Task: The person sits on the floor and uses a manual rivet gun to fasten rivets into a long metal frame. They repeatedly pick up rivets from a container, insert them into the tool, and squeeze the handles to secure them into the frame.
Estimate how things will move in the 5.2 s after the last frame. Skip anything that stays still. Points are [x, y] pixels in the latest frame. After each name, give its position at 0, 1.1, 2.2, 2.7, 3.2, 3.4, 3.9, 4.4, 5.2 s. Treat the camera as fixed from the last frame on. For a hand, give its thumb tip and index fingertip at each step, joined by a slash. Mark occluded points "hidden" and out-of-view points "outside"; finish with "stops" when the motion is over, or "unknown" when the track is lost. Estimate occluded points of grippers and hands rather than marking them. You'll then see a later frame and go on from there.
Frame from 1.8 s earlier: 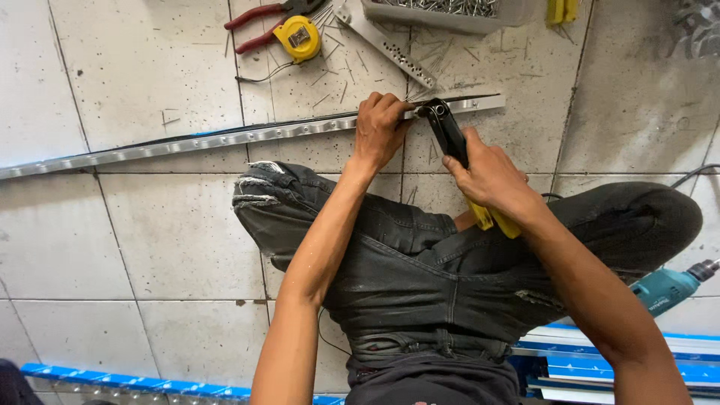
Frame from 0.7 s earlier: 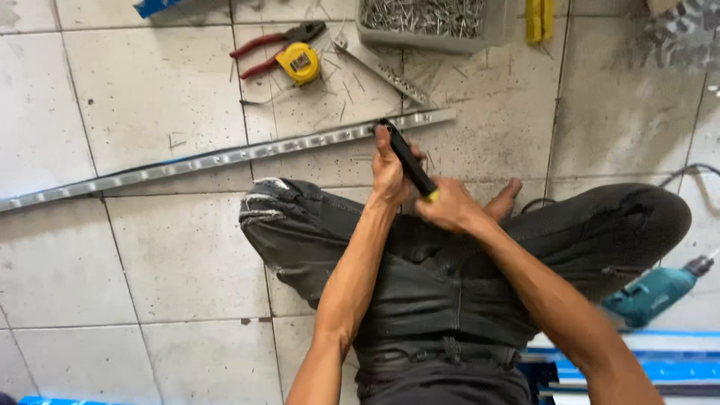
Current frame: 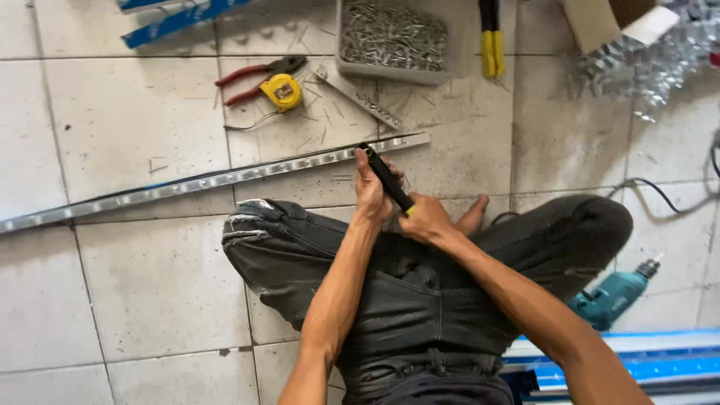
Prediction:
rivet gun with yellow handles: [394, 189] [401, 196] [395, 188] [411, 249] [367, 224] [372, 243] [385, 256] [474, 191] [415, 174]
small silver rivet: hidden hidden hidden hidden hidden [438, 211] [429, 169] [422, 137] [372, 149]
left hand: [354, 152]/[386, 167] [354, 152]/[387, 166] [400, 185]/[395, 181] [426, 250]/[412, 244] [410, 226]/[385, 217] [415, 241]/[394, 223] [447, 253]/[412, 235] [381, 160]/[378, 139] [369, 154]/[372, 147]
right hand: [393, 219]/[406, 213] [399, 216]/[410, 207] [430, 144]/[433, 172] [372, 39]/[368, 36] [425, 129]/[424, 127] [443, 212]/[450, 200] [453, 263]/[458, 215] [441, 215]/[442, 194] [408, 186]/[411, 168]

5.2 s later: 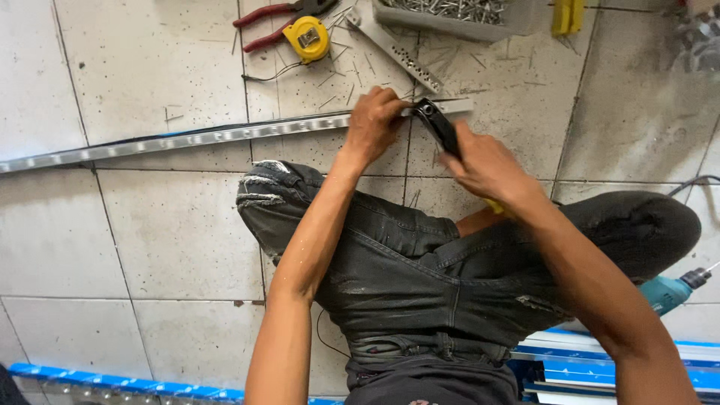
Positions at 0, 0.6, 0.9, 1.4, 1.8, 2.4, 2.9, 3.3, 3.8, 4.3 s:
rivet gun with yellow handles: [452, 146] [438, 165] [437, 159] [435, 161] [436, 162] [449, 163] [450, 160] [443, 165] [455, 168] [650, 316]
left hand: [403, 116]/[408, 108] [410, 108]/[438, 130] [402, 107]/[434, 128] [395, 106]/[428, 122] [395, 111]/[428, 129] [405, 109]/[438, 126] [409, 109]/[438, 128] [407, 110]/[441, 135] [442, 115]/[461, 148] [340, 127]/[302, 172]
right hand: [442, 160]/[450, 138] [429, 190]/[450, 142] [428, 185]/[441, 188] [435, 186]/[447, 192] [429, 190]/[449, 174] [438, 194]/[463, 158] [458, 194]/[468, 192] [437, 186]/[447, 185] [456, 197]/[476, 208] [651, 373]/[629, 341]

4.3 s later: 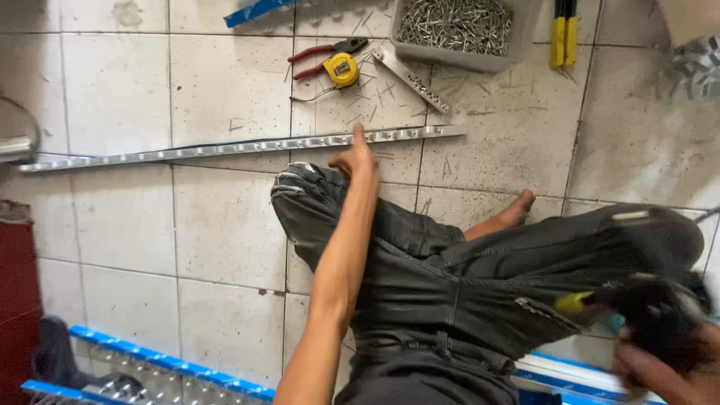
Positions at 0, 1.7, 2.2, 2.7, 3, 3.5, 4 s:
rivet gun with yellow handles: [641, 309] hidden hidden [494, 330] [505, 330] [473, 327] [484, 328]
long metal frame with blue film: [248, 147] outside [171, 362] stops
long metal frame with blue film: [259, 9] [259, 9] [259, 9] outside outside outside [624, 177]
left hand: [358, 124]/[327, 165] outside [245, 132]/[229, 121] outside outside outside [443, 168]/[427, 167]

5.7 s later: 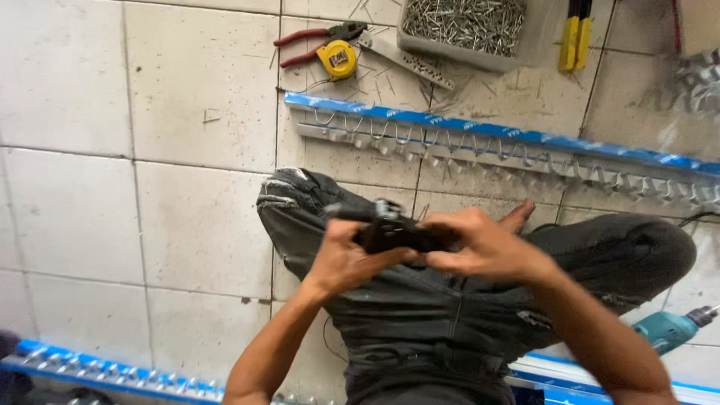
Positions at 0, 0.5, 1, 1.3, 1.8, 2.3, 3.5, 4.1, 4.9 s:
rivet gun with yellow handles: [399, 236] [368, 226] [375, 213] [385, 219] [408, 238] [406, 240] [487, 188] [419, 186] [414, 159]
long metal frame with blue film: [506, 152] [506, 152] [506, 152] [506, 152] [506, 152] [506, 152] [508, 139] [502, 135] [513, 133]
small silver rivet: hidden hidden [510, 21] [498, 196] [501, 247] hidden [447, 122] [370, 148] hidden
left hand: [406, 258]/[401, 231] [381, 229]/[376, 224] [390, 223]/[372, 222] [425, 227]/[400, 211] [440, 244]/[429, 231] [441, 251]/[428, 231] [403, 143]/[397, 135] [372, 152]/[365, 150] [368, 138]/[359, 147]
right hand: [422, 256]/[415, 243] [461, 20]/[456, 18] [527, 7]/[531, 8] [504, 181]/[502, 176] [510, 236]/[501, 228] [482, 246]/[485, 213] [458, 215]/[456, 192] [410, 202]/[419, 196] [422, 173]/[419, 171]

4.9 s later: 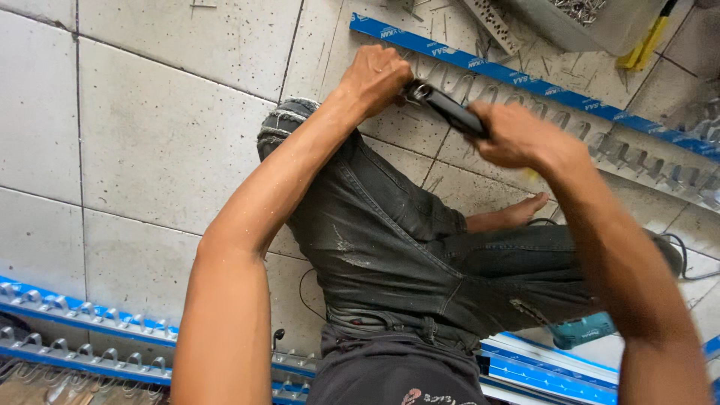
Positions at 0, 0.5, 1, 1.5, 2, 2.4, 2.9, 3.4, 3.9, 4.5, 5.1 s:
rivet gun with yellow handles: [467, 121] [447, 144] [452, 157] [440, 150] [438, 149] [448, 155] [451, 150] [532, 157] [481, 237] [449, 196] [505, 274]
small silver rivet: hidden hidden hidden hidden hidden hidden hidden hidden hidden outside [611, 98]
left hand: [405, 80]/[391, 88] [436, 127]/[407, 120] [399, 97]/[432, 114] [403, 102]/[437, 119] [401, 104]/[436, 121] [402, 101]/[438, 116] [391, 101]/[434, 110] [547, 155]/[530, 144] [497, 251]/[480, 234] [473, 207]/[445, 182] [536, 330]/[521, 291]
right hand: [473, 140]/[467, 137] [432, 170]/[447, 163] [442, 193]/[457, 200] [441, 180]/[453, 171] [434, 176]/[443, 169] [439, 203]/[469, 149] [444, 180]/[451, 180] [566, 189]/[518, 214] outside outside [510, 256]/[507, 248]

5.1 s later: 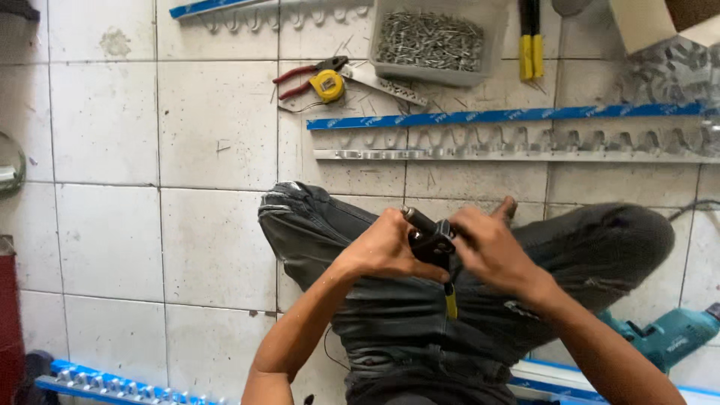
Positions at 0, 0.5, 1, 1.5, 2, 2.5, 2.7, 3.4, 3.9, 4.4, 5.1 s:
rivet gun with yellow handles: [436, 250] [387, 237] [383, 236] [457, 204] [406, 174] [380, 164] [373, 170] [404, 190] stops
long metal frame with blue film: [512, 135] [512, 135] [512, 135] [512, 135] [497, 135] stops
small silver rivet: [443, 97] [454, 213] [424, 178] [405, 157] [370, 149] hidden hidden hidden hidden hidden hidden
left hand: [451, 279]/[438, 253] [415, 243]/[412, 235] [440, 245]/[411, 232] [406, 174]/[386, 148] [378, 159]/[377, 152] [351, 160]/[344, 150] [355, 148]/[386, 161] [358, 155]/[390, 164] [362, 156]/[395, 165] [364, 156]/[394, 165] [349, 153]/[395, 154]
right hand: [454, 240]/[448, 233] [460, 208]/[457, 189] [430, 270]/[427, 206] [418, 225]/[425, 207] [397, 181]/[408, 167] [376, 178]/[374, 136] [378, 187]/[368, 135] [403, 216]/[420, 220] [411, 212]/[430, 208] [404, 212]/[417, 202] [411, 207]/[420, 206]

